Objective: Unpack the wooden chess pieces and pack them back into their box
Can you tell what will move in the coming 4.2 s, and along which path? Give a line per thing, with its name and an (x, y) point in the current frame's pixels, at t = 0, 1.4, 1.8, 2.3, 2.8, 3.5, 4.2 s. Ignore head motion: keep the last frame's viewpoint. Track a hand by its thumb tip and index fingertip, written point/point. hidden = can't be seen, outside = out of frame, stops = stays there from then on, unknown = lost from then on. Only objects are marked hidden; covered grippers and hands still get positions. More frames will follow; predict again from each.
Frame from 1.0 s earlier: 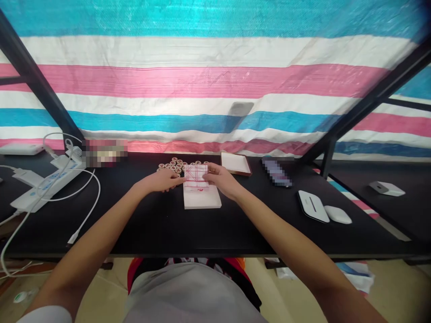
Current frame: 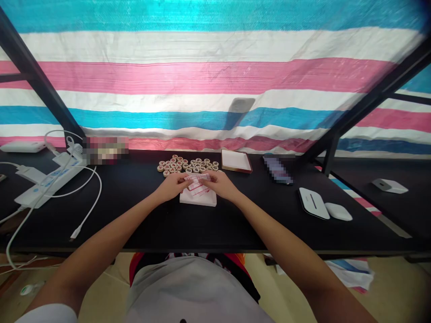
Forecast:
left hand: (195, 181)/(191, 186) (189, 179)/(184, 186) (181, 174)/(188, 175) (190, 185)/(191, 186) (190, 188)/(190, 190) (188, 190)/(190, 191) (188, 185)/(188, 187)
right hand: (200, 180)/(202, 183) (203, 176)/(203, 180) (210, 181)/(200, 179) (206, 185)/(200, 186) (205, 182)/(201, 181) (203, 187)/(198, 186) (202, 188)/(197, 187)

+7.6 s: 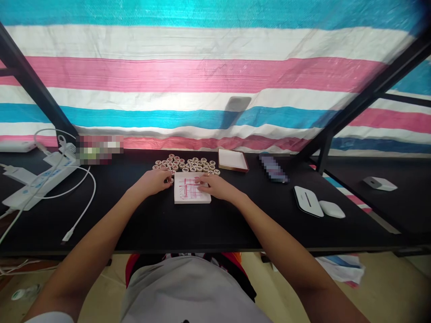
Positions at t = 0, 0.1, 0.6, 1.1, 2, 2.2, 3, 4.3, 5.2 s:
round wooden chess piece: hidden hidden (169, 181) (169, 181) hidden hidden hidden (178, 177) (178, 177)
round wooden chess piece: hidden hidden hidden hidden hidden hidden hidden (170, 173) (183, 183)
left hand: (171, 182)/(169, 181) (171, 182)/(169, 183) (171, 185)/(169, 185) (171, 185)/(170, 185) (184, 185)/(185, 186) (186, 190)/(185, 190) (184, 183)/(182, 181) (171, 178)/(173, 170) (185, 185)/(184, 184)

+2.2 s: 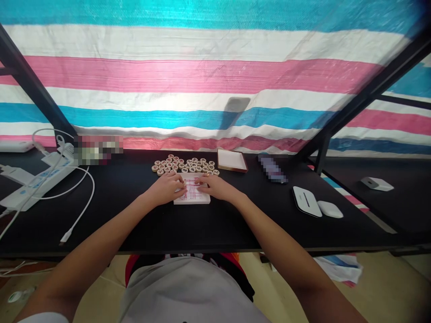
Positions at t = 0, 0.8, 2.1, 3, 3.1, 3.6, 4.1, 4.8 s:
round wooden chess piece: hidden hidden (170, 173) (183, 183) stops
left hand: (186, 190)/(184, 191) (184, 184)/(182, 181) (171, 178)/(172, 170) (185, 185)/(184, 184) (185, 186)/(184, 184) (187, 191)/(187, 187) (187, 191)/(187, 185) (163, 175)/(163, 173)

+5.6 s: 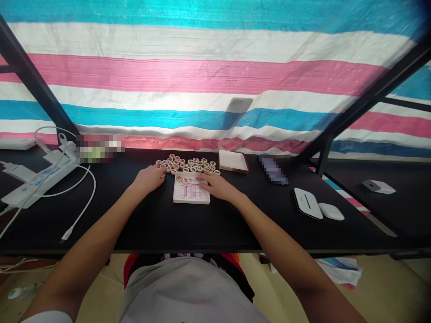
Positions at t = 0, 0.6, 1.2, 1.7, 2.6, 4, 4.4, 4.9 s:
round wooden chess piece: (164, 174) (189, 181) (190, 181) (192, 179) hidden (191, 177) stops
left hand: (163, 176)/(164, 174) (191, 185)/(187, 187) (189, 189)/(193, 181) (188, 190)/(186, 190) (185, 189)/(185, 185) (175, 174)/(173, 173) (168, 175)/(168, 171) (167, 175)/(168, 176)

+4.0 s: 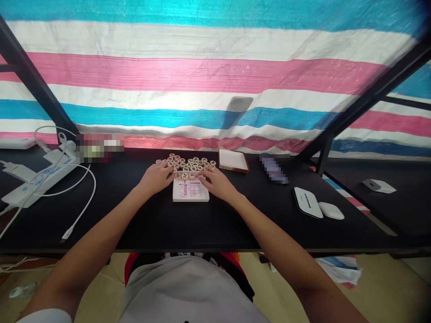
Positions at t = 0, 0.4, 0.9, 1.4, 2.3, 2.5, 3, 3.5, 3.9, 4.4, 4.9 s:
round wooden chess piece: hidden hidden (167, 171) (167, 171) (179, 182) stops
round wooden chess piece: (155, 166) (155, 166) (155, 166) (155, 166) (155, 166) (155, 166) (153, 166) (156, 167) (174, 175) (177, 185) (178, 185)
left hand: (175, 174)/(173, 173) (168, 174)/(168, 170) (167, 175)/(168, 175) (170, 172)/(167, 172) (181, 184)/(181, 186) (176, 175)/(175, 177) (157, 167)/(156, 166) (158, 170)/(155, 170) (176, 177)/(175, 176) (179, 189)/(178, 191) (181, 183)/(179, 186)

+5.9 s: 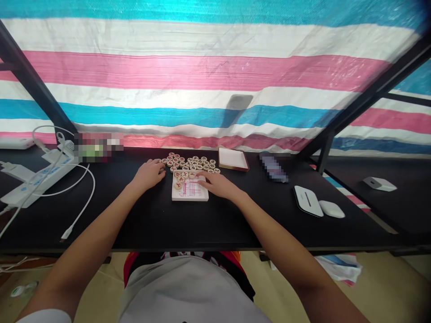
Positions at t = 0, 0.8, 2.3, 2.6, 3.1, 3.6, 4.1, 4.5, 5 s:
round wooden chess piece: (162, 169) (181, 183) (179, 186) (179, 192) stops
round wooden chess piece: (158, 161) (158, 161) (158, 161) (158, 161) (158, 161) (157, 163) (156, 166) (183, 181) (184, 181)
left hand: (164, 172)/(164, 170) (182, 189)/(183, 186) (184, 188)/(184, 185) (183, 186)/(180, 187) (183, 186)/(183, 187) (161, 169)/(161, 163) (160, 168)/(157, 169) (186, 183)/(185, 185) (184, 183)/(186, 183)

